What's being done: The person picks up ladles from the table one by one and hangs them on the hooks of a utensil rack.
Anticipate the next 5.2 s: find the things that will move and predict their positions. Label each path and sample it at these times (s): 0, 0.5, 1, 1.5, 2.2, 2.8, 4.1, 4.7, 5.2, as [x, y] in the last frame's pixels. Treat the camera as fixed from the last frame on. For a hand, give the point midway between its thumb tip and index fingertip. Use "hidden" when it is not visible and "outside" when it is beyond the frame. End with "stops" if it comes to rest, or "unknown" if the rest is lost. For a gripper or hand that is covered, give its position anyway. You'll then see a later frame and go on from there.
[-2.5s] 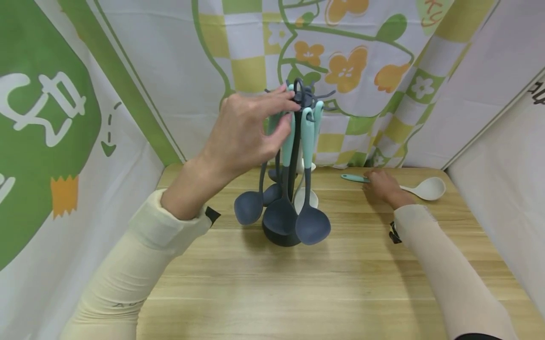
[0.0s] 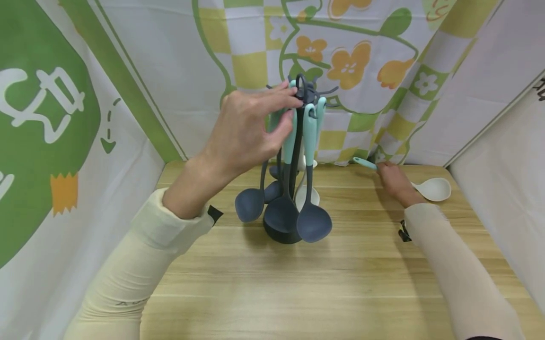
white ladle with mint handle: [403, 179] [407, 174] [416, 169] [427, 165] [443, 160] [448, 159] [419, 135] [399, 132] [386, 134]
right hand: [368, 171] [376, 165] [388, 159] [408, 150] [427, 144] [434, 143] [406, 121] [385, 120] [373, 123]

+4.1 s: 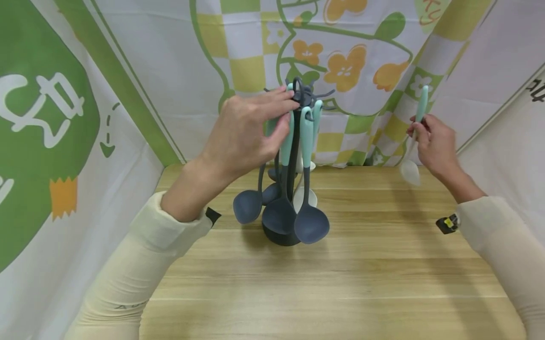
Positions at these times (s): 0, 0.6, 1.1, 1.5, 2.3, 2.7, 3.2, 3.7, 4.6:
white ladle with mint handle: [415, 136] [395, 133] [382, 136] [374, 140] [362, 146] [356, 152] [352, 155] [348, 158] [341, 160]
left hand: [286, 111] [285, 111] [284, 108] [282, 109] [279, 110] [278, 109] stops
right hand: [402, 123] [382, 122] [369, 125] [361, 130] [347, 138] [340, 143] [335, 146] [331, 147] [324, 150]

